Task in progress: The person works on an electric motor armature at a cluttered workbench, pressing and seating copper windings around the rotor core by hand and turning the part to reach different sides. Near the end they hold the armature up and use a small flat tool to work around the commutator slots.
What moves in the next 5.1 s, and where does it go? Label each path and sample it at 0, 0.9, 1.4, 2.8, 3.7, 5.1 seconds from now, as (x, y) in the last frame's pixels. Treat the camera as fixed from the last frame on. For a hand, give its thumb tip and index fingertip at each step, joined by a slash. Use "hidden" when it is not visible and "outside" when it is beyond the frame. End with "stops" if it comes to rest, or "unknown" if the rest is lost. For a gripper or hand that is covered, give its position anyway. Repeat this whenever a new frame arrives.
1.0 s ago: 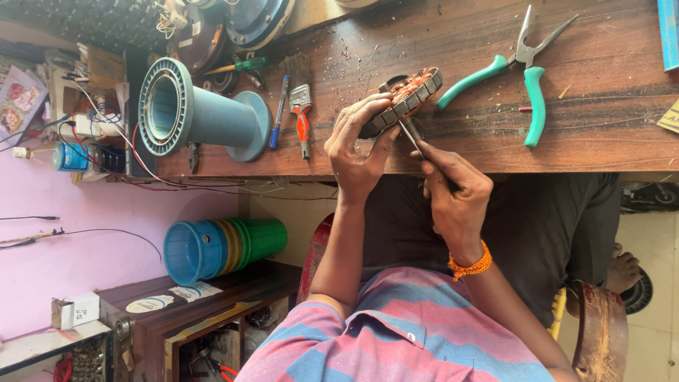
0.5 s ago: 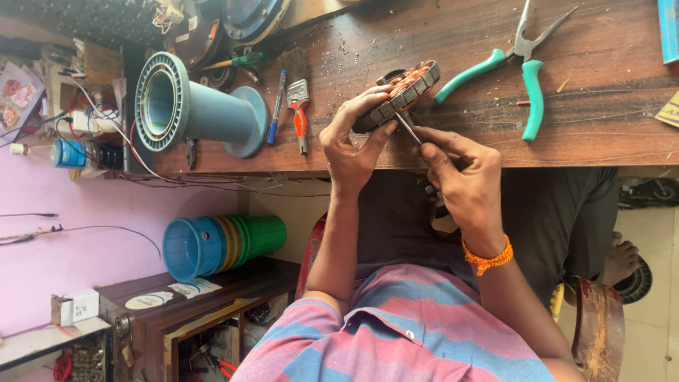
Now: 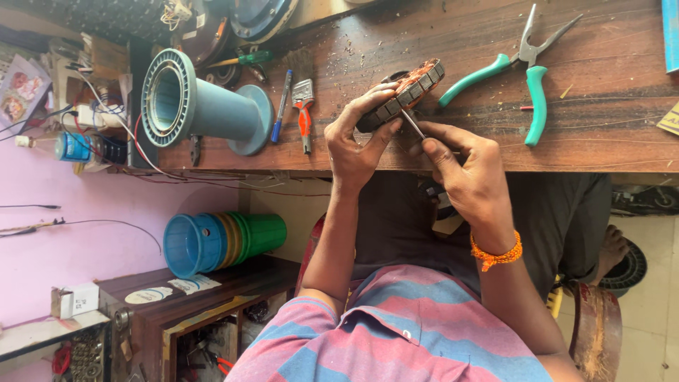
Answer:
left hand: (400, 121)/(390, 92) (398, 128)/(390, 95) (399, 120)/(394, 87) (402, 122)/(397, 92) (403, 124)/(398, 91) (393, 135)/(391, 101)
right hand: (425, 141)/(418, 123) (426, 144)/(418, 118) (428, 131)/(421, 103) (423, 133)/(425, 111) (421, 139)/(415, 134) (415, 154)/(414, 125)

